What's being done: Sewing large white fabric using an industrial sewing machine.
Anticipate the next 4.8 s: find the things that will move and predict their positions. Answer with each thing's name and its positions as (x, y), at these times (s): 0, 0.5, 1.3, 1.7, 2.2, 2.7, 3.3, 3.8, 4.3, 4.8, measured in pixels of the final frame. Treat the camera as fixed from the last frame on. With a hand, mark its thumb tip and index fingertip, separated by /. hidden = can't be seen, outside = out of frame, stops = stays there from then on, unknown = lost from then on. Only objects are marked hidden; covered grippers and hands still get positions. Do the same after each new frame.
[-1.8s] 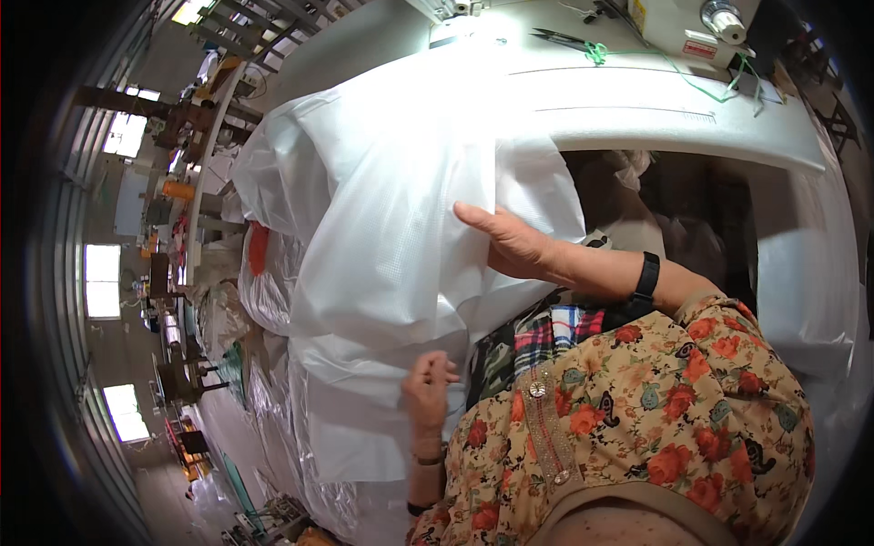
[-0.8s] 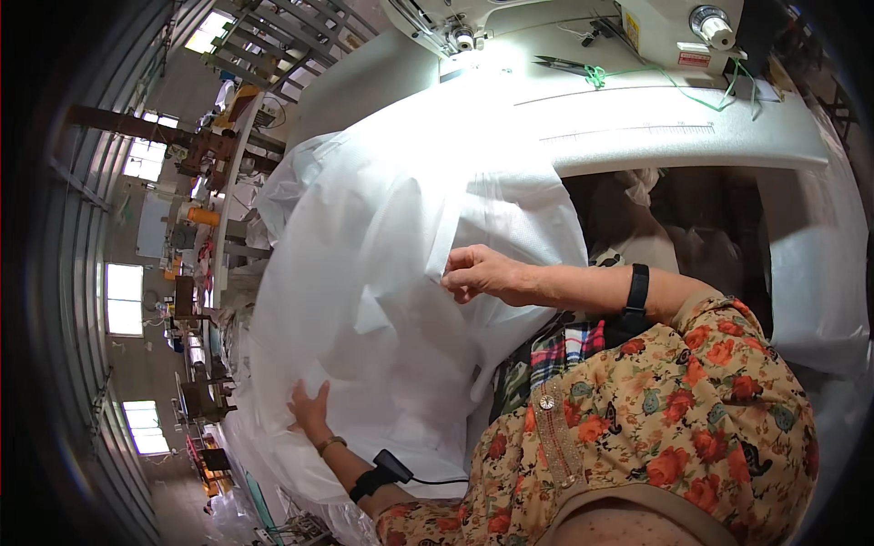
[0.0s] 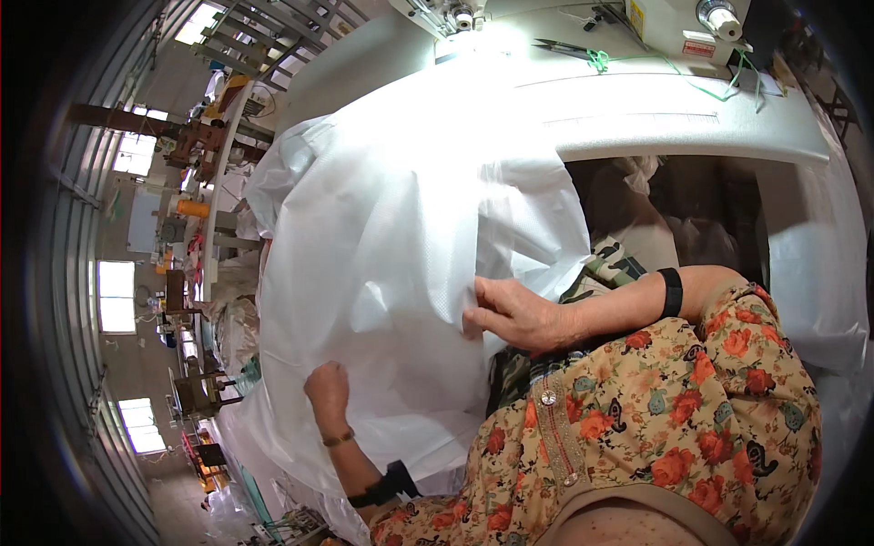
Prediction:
large white fabric sheet: (389, 259) (397, 252) (400, 246) (397, 242) (397, 235) (406, 215) (403, 230) (394, 244) (376, 210) (368, 228)
left hand: (344, 369)/(336, 368) (456, 291)/(446, 282) (438, 258)/(433, 259) (481, 262)/(481, 261) (472, 259)/(483, 266) (466, 247)/(466, 244) (515, 248)/(513, 251) (509, 246)/(504, 250) (451, 235)/(448, 231) (465, 279)/(455, 281)
right hand: (464, 312)/(467, 311) (469, 350)/(447, 333) (503, 252)/(505, 258) (501, 278)/(516, 272) (490, 299)/(488, 290) (487, 301)/(474, 289) (556, 230)/(563, 234) (519, 304)/(534, 295) (447, 266)/(447, 267) (492, 196)/(485, 174)

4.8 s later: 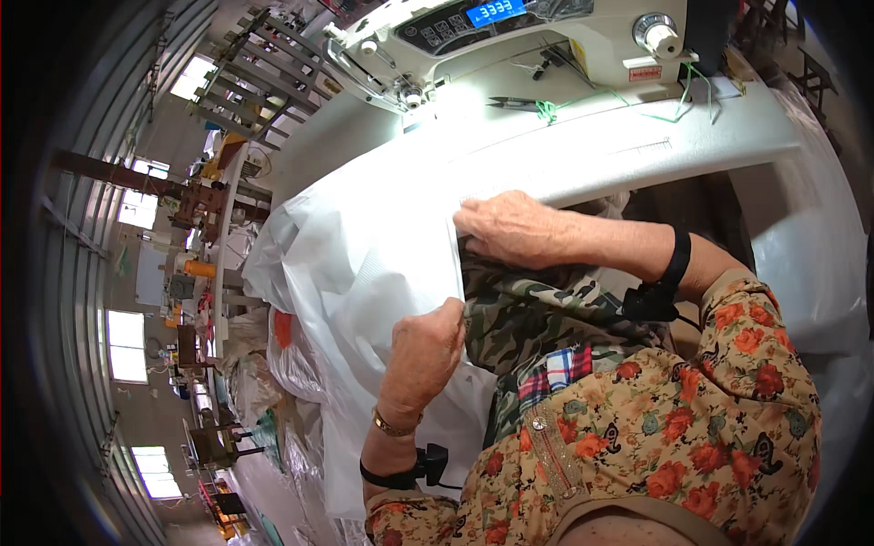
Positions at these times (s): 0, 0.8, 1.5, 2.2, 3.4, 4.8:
large white fabric sheet: (376, 280) (415, 259) (358, 263) (362, 258) (365, 262) (376, 271)
left hand: (459, 319)/(451, 320) (420, 149)/(413, 149) (448, 151)/(441, 153) (462, 147)/(454, 151) (457, 156)/(463, 151) (457, 159)/(453, 142)
right hand: (480, 245)/(473, 226) (479, 220)/(486, 212) (482, 228)/(484, 215) (475, 226)/(482, 216) (462, 128)/(459, 123) (474, 130)/(467, 125)

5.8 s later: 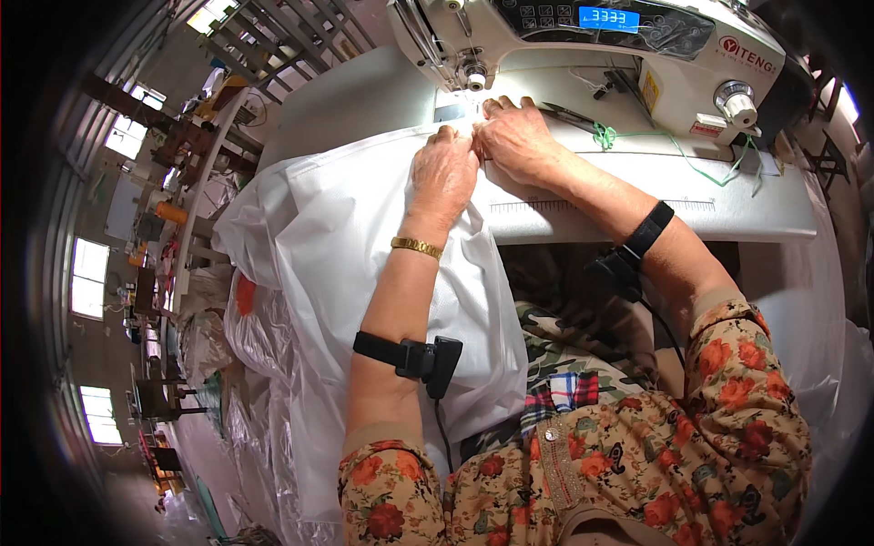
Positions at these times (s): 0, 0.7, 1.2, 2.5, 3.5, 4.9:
large white fabric sheet: (348, 266) (347, 260) (352, 250) (388, 305) (400, 308) (401, 310)
left hand: (468, 152)/(466, 148) (475, 147)/(471, 133) (477, 141)/(474, 134) (500, 356)/(500, 343) (475, 312)/(482, 316) (495, 303)/(500, 302)
right hand: (484, 139)/(489, 135) (496, 139)/(496, 134) (497, 141)/(498, 131) (522, 374)/(529, 364) (515, 337)/(507, 311) (517, 350)/(527, 339)

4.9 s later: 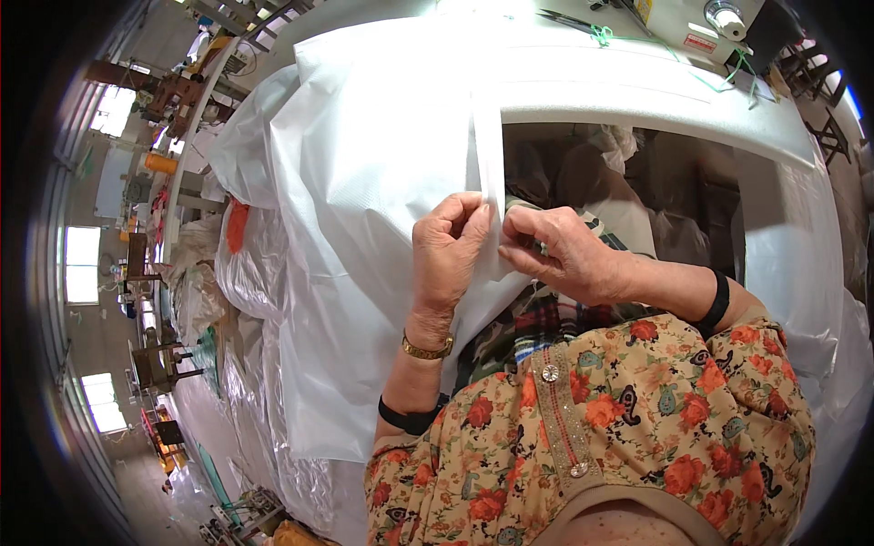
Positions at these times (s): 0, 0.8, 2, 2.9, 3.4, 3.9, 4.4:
large white fabric sheet: (371, 212) (366, 149) (334, 198) (334, 190) (340, 184) (356, 177) (367, 146)
left hand: (480, 205)/(486, 205) (376, 183)/(374, 185) (439, 248)/(421, 215) (421, 212)/(416, 202) (420, 219)/(416, 196) (454, 222)/(461, 203) (477, 209)/(482, 202)
right hand: (505, 257)/(518, 245) (411, 184)/(415, 182) (462, 122)/(454, 114) (456, 112)/(468, 84) (465, 81)/(476, 54) (460, 55)/(461, 25) (478, 67)/(495, 46)

